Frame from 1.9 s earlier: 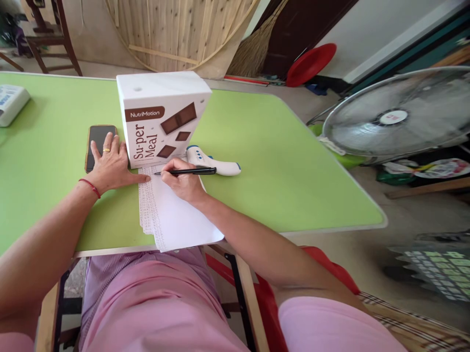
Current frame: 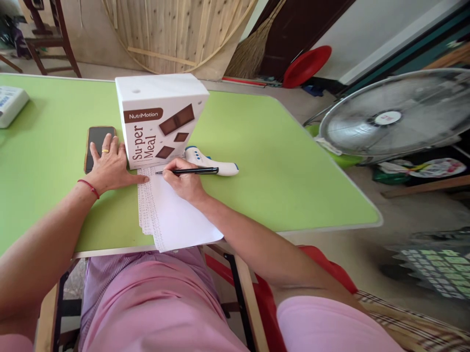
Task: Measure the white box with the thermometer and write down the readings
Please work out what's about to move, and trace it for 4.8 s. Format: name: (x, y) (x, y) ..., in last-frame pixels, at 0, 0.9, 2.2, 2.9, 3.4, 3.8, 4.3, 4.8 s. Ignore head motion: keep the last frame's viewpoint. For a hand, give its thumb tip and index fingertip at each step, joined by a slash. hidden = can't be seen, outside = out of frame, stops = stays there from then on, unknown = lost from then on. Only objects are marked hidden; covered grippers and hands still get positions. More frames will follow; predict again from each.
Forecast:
black pen: (188, 171) (189, 170) (192, 187) (191, 208) (194, 203) (193, 204) (193, 204) hidden
white and blue infrared thermometer: (211, 164) (211, 164) (211, 164) (211, 164) (211, 164) (208, 166) (228, 168) (185, 184)
left hand: (147, 179)/(128, 137) (128, 177)/(125, 145) unknown
right hand: (163, 171)/(167, 175) (164, 171)/(166, 175) (170, 170)/(162, 173) (189, 214)/(182, 200) (188, 209)/(182, 197) (215, 182)/(204, 165) (206, 190)/(205, 170) (174, 189)/(174, 183)

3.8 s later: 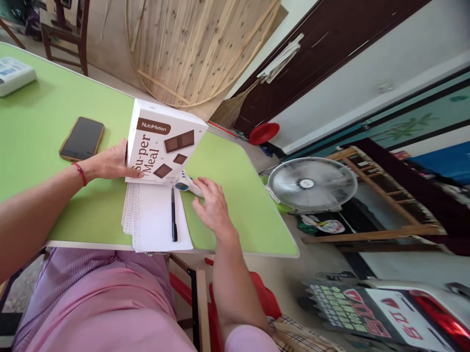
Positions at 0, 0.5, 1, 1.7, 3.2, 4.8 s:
black pen: (173, 214) (173, 214) hidden hidden hidden (183, 218)
white and blue infrared thermometer: (190, 186) (208, 188) (170, 195) (169, 194) (169, 194) (193, 185)
right hand: (194, 199)/(187, 183) (189, 201)/(190, 186) (161, 196)/(160, 192) (159, 195)/(159, 193) (158, 198)/(158, 192) (177, 205)/(167, 194)

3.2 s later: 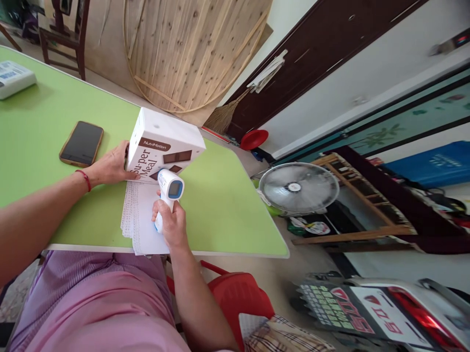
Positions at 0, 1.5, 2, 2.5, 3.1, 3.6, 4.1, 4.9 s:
black pen: hidden (181, 220) (181, 203) (176, 186) (171, 189) stops
white and blue infrared thermometer: (167, 197) (191, 188) stops
left hand: (140, 178)/(136, 150) (136, 186)/(136, 151) (136, 188)/(132, 157) stops
right hand: (157, 200)/(156, 195) (174, 208)/(165, 197) (151, 194)/(151, 196) (152, 191)/(151, 191) (149, 186)/(152, 191) stops

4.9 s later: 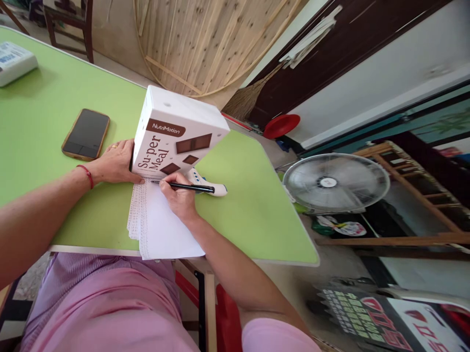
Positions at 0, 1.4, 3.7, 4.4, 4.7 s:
black pen: (184, 186) (187, 186) (162, 198) (158, 191) (160, 189)
right hand: (160, 181)/(164, 186) (164, 181)/(167, 186) (176, 198)/(171, 198) stops

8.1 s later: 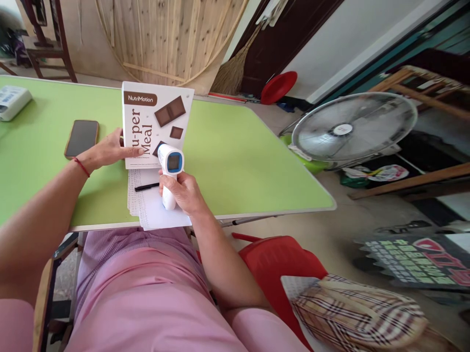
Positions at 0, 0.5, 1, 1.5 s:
white and blue infrared thermometer: (170, 174) (170, 175) (173, 178) (180, 178)
left hand: (147, 155)/(149, 139) (147, 156)/(148, 141) (148, 162)/(153, 145) (149, 165)/(154, 145)
right hand: (159, 176)/(161, 180) (159, 177)/(161, 180) (161, 182)/(163, 185) (168, 183)/(171, 187)

